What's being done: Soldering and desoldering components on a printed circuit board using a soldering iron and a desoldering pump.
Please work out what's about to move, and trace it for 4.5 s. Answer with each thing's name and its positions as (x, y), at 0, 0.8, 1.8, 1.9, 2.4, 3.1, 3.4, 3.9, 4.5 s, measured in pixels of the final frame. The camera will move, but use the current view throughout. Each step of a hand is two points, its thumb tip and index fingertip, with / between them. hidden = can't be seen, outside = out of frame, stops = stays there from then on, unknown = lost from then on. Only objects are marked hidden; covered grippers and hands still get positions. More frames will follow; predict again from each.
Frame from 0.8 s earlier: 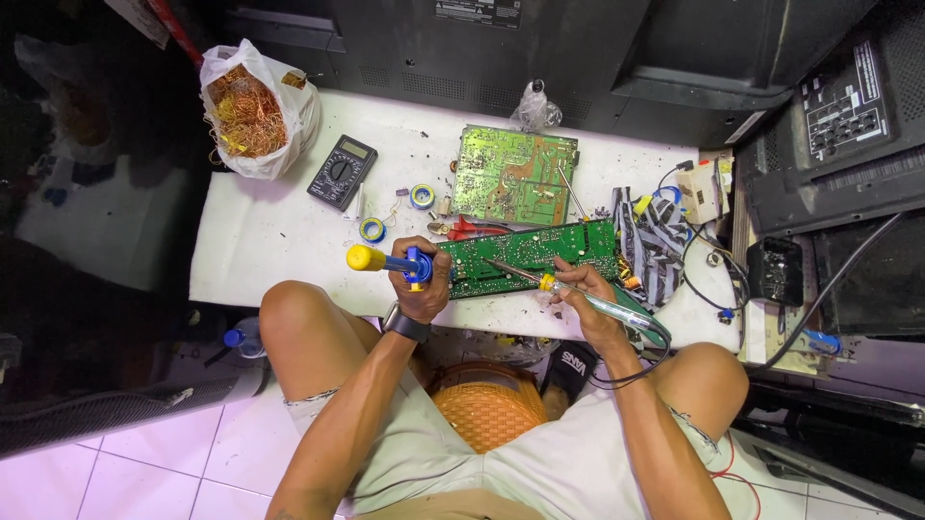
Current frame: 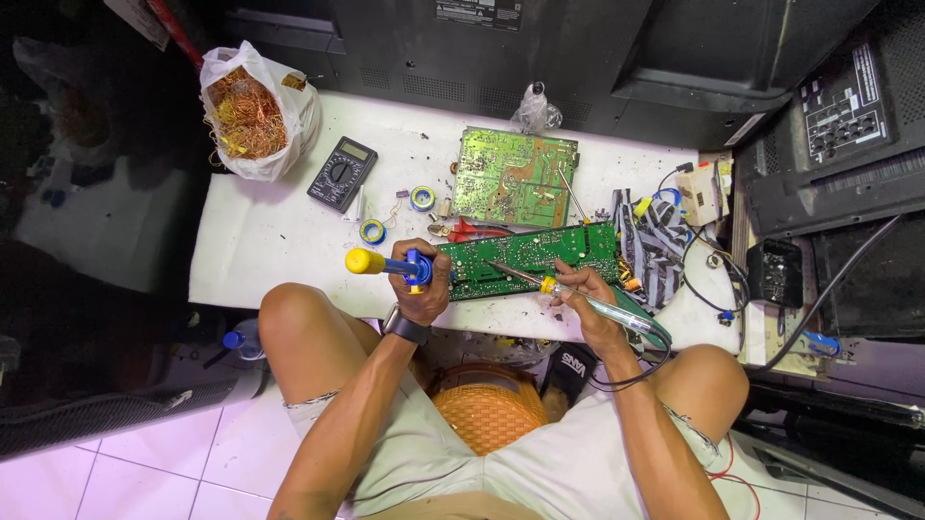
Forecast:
soldering iron with yellow collar: (568, 293) (562, 299) (564, 299) (564, 299) (559, 303) (558, 305) (549, 314) (518, 337) (528, 336)
left hand: (442, 253)/(428, 254) (449, 256)/(435, 255) (445, 257)/(430, 255) (445, 257)/(431, 256) (446, 257)/(431, 255) (451, 258)/(436, 256) (454, 259)/(438, 257) (444, 256)/(431, 253) (428, 270)/(427, 264)
right hand: (559, 291)/(557, 282) (551, 301)/(553, 288) (553, 301)/(555, 289) (554, 301)/(555, 289) (550, 308)/(553, 296) (548, 309)/(553, 296) (539, 321)/(544, 304) (506, 345)/(514, 326) (521, 337)/(529, 326)

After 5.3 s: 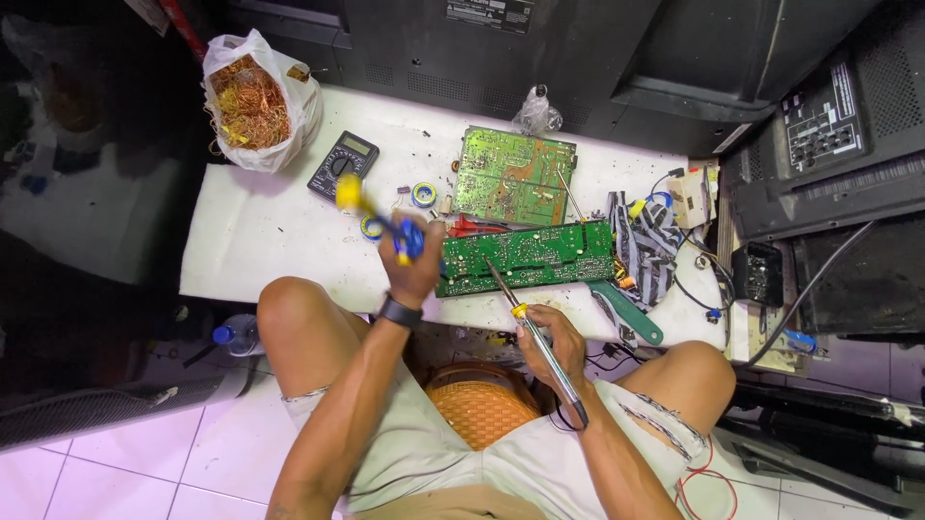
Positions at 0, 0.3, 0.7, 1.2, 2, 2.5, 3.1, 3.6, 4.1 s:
blue and yellow desoldering pump: (400, 235) (426, 185) (423, 189) (520, 287) (505, 308) (480, 308) (452, 272) (442, 256) (442, 255)
soldering iron with yellow collar: (530, 331) (531, 330) (531, 329) (535, 340) (536, 341) (533, 338) (536, 328) (552, 313) (554, 312)
blue and yellow solder spool: (423, 194) (447, 217) (478, 247) (529, 297) (517, 319) (499, 322) (470, 280) (460, 265) (460, 265)
left hand: (438, 220)/(428, 225) (435, 208)/(422, 181) (437, 215)/(423, 191) (522, 318)/(526, 277) (512, 338)/(519, 300) (493, 344)/(501, 313) (469, 303)/(464, 275) (461, 288)/(451, 262) (462, 287)/(452, 261)
right hand: (522, 329)/(530, 319) (523, 330)/(531, 319) (521, 331)/(529, 318) (518, 331)/(526, 320) (518, 338)/(522, 313) (516, 331)/(518, 309) (526, 326)/(533, 303) (544, 308)/(547, 293) (543, 307)/(546, 292)

